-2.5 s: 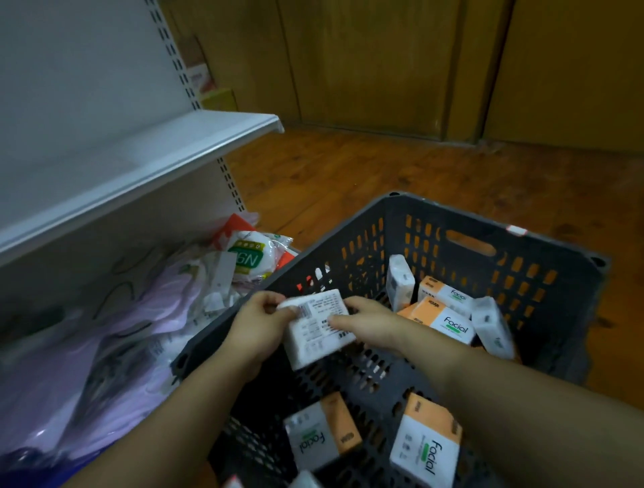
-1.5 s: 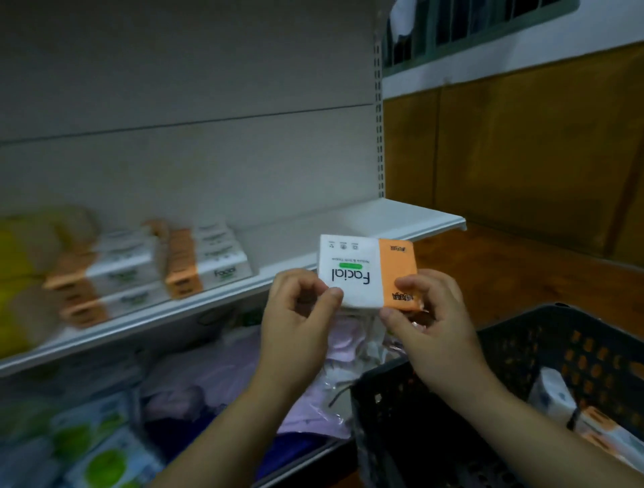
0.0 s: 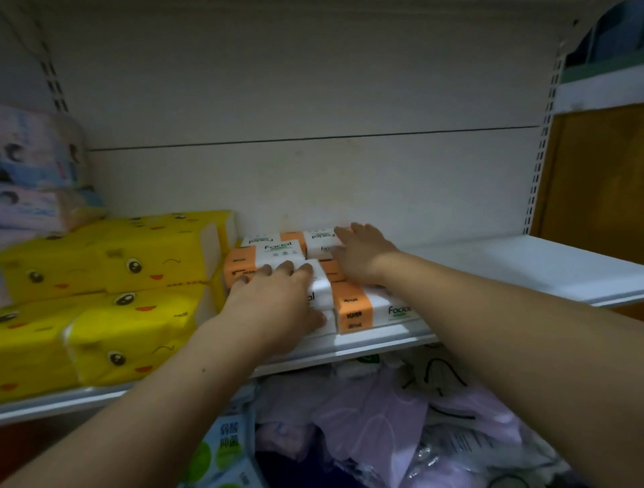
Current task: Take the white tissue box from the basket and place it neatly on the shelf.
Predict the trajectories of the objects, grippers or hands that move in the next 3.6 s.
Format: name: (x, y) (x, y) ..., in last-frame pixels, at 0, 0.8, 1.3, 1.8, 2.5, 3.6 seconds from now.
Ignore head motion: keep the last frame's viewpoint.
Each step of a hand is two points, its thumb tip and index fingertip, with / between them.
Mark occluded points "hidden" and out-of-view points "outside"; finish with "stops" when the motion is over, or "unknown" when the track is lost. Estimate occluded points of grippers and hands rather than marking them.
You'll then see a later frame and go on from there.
white and orange tissue pack: outside outside outside outside outside (360, 268)
left hand: (328, 305)/(312, 254) outside outside outside outside (325, 310)/(303, 256)
right hand: (332, 245)/(335, 226) outside outside outside outside (368, 265)/(359, 247)

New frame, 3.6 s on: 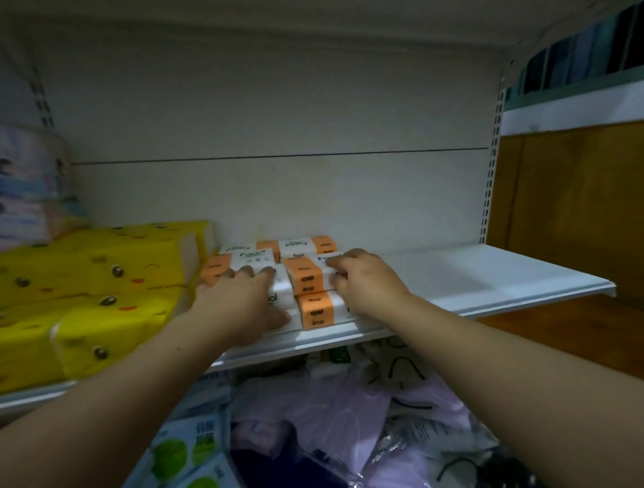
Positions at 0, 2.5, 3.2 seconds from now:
white and orange tissue pack: hidden outside (640, 386)
left hand: (291, 309)/(274, 262) outside (606, 404)/(600, 356)
right hand: (331, 269)/(325, 254) outside outside

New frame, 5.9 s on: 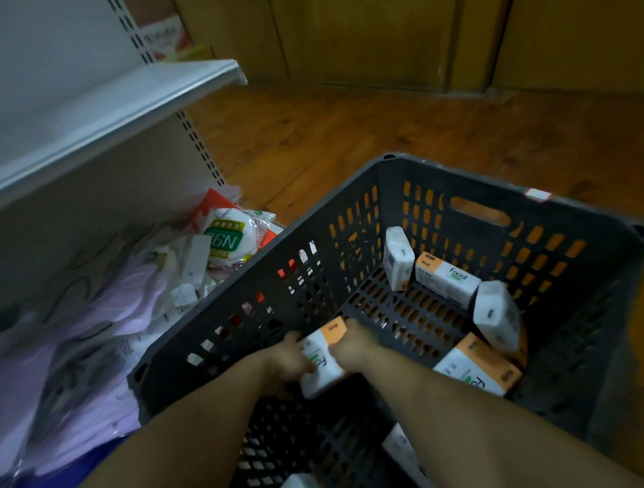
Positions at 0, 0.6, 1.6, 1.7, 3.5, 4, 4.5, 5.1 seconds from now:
white and orange tissue pack: (324, 357) (245, 228) outside outside outside stops
white and orange tissue pack: (406, 453) (406, 453) (406, 453) (406, 453) (406, 453) (396, 405) (388, 370) (116, 257)
left hand: (317, 366)/(305, 335) (181, 268)/(147, 221) outside outside (312, 353)/(297, 300) unknown
right hand: (333, 345)/(340, 329) (267, 220)/(273, 165) outside outside (338, 351)/(343, 325) unknown

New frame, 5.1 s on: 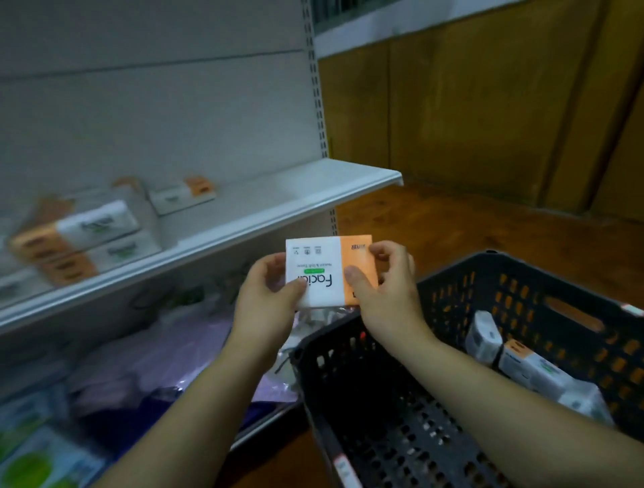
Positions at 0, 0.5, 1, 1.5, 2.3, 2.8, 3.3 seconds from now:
white and orange tissue pack: (330, 271) (218, 219) (188, 218) (194, 200) (194, 200) hidden hidden
white and orange tissue pack: (552, 460) (552, 460) (552, 460) (552, 460) (552, 460) (557, 462) (507, 405)
left hand: (300, 279)/(291, 256) (188, 248)/(178, 219) (124, 235)/(123, 191) (141, 231)/(125, 180) (457, 382)/(436, 345) (539, 468)/(518, 452) (487, 403)/(484, 387)
right hand: (346, 267)/(365, 247) (219, 232)/(220, 205) (203, 213)/(199, 203) (191, 216)/(198, 190) (529, 389)/(510, 346) unknown

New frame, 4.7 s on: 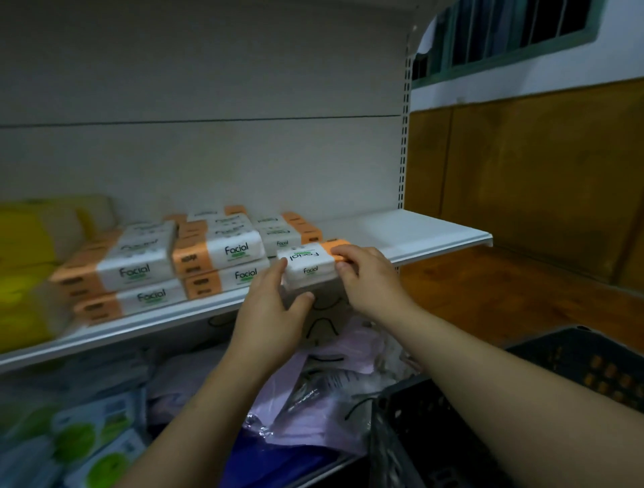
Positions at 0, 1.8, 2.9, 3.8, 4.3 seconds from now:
white and orange tissue pack: (314, 264) hidden (302, 255) stops
white and orange tissue pack: hidden outside (409, 311) (288, 234) (270, 216)
right hand: (337, 260)/(329, 247) outside (415, 343)/(426, 292) (301, 231)/(296, 217) (284, 225)/(280, 213)

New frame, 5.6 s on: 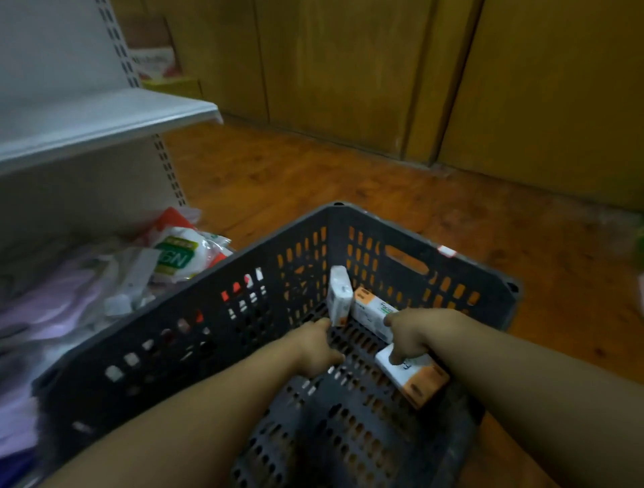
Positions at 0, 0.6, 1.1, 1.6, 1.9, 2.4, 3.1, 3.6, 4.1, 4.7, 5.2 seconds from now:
white and orange tissue pack: (413, 372) (407, 377) (358, 315) (209, 245) outside outside outside outside outside hidden hidden
left hand: (345, 354)/(330, 315) (404, 368)/(383, 363) (341, 326)/(335, 322) (182, 263)/(179, 240) outside outside outside outside (122, 237)/(123, 190) (321, 289)/(317, 284) (326, 281)/(323, 289)

